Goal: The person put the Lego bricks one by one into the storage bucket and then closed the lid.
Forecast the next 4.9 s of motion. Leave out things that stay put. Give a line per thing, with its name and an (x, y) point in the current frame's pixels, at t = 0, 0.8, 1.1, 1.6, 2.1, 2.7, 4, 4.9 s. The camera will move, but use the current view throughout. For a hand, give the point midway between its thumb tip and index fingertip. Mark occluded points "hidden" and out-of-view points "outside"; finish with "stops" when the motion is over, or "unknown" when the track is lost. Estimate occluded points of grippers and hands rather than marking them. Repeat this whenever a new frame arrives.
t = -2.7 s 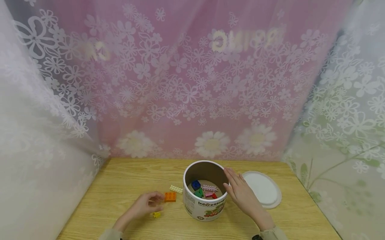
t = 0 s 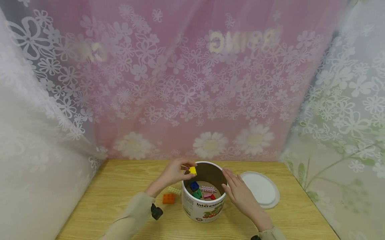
yellow Lego brick: (192, 171) (206, 177) (206, 180) (200, 192) stops
orange Lego brick: (169, 199) (169, 199) (169, 199) (169, 199) (169, 199) (169, 199) (169, 198) (164, 184)
left hand: (200, 171) (212, 177) (212, 180) (214, 173) (208, 164) (187, 162) (175, 199) (170, 184)

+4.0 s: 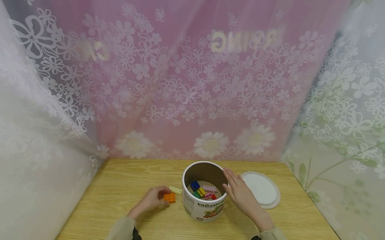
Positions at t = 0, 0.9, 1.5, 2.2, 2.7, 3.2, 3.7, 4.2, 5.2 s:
orange Lego brick: (170, 197) (165, 183) (172, 172) (193, 166) (204, 170) (207, 172) (209, 177) (206, 182) (206, 182)
left hand: (175, 198) (171, 183) (179, 171) (198, 167) (209, 171) (213, 172) (214, 176) (213, 176) (206, 161)

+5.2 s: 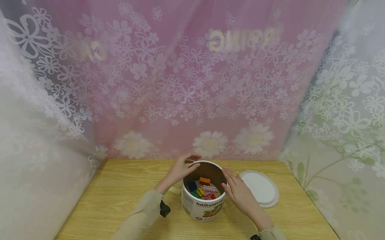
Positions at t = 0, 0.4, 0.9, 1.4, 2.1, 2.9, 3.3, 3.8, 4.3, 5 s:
long cream Lego brick: (176, 190) (176, 190) (176, 190) (174, 191) (169, 179) (182, 168) (195, 171) (203, 175) (206, 177) (204, 187)
left hand: (205, 160) (188, 161) (182, 180) (181, 192) (176, 180) (188, 169) (201, 171) (209, 176) (211, 178) (213, 177)

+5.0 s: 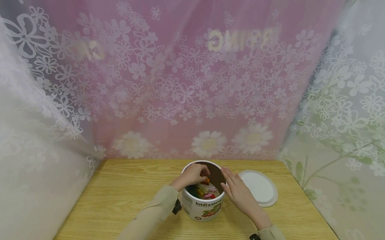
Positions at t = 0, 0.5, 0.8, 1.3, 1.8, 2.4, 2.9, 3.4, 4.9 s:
round white bucket lid: (257, 188) (257, 188) (257, 188) (257, 188) (257, 188) (257, 188) (257, 187) (257, 187) (273, 176)
left hand: (212, 176) (212, 172) (215, 168) (230, 168) (253, 180) (254, 191) (247, 191) (243, 184) (254, 168)
right hand: (225, 177) (225, 177) (226, 177) (245, 174) (266, 177) (274, 178) (276, 181) (277, 183) (299, 174)

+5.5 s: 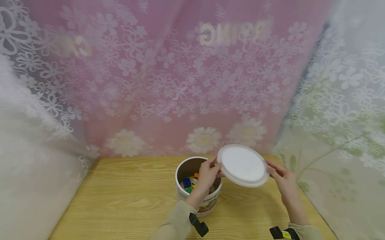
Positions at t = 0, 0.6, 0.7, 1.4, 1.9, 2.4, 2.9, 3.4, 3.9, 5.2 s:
round white bucket lid: (243, 165) (213, 167) (209, 167) (202, 171) (203, 170) (203, 165) (203, 154) (201, 162) (200, 169) (198, 176)
left hand: (224, 157) (195, 158) (191, 159) (182, 161) (183, 161) (180, 160) (179, 154) (181, 156) (181, 163) (180, 170)
right hand: (270, 163) (241, 165) (237, 166) (229, 168) (232, 169) (234, 167) (233, 161) (228, 159) (226, 164) (223, 170)

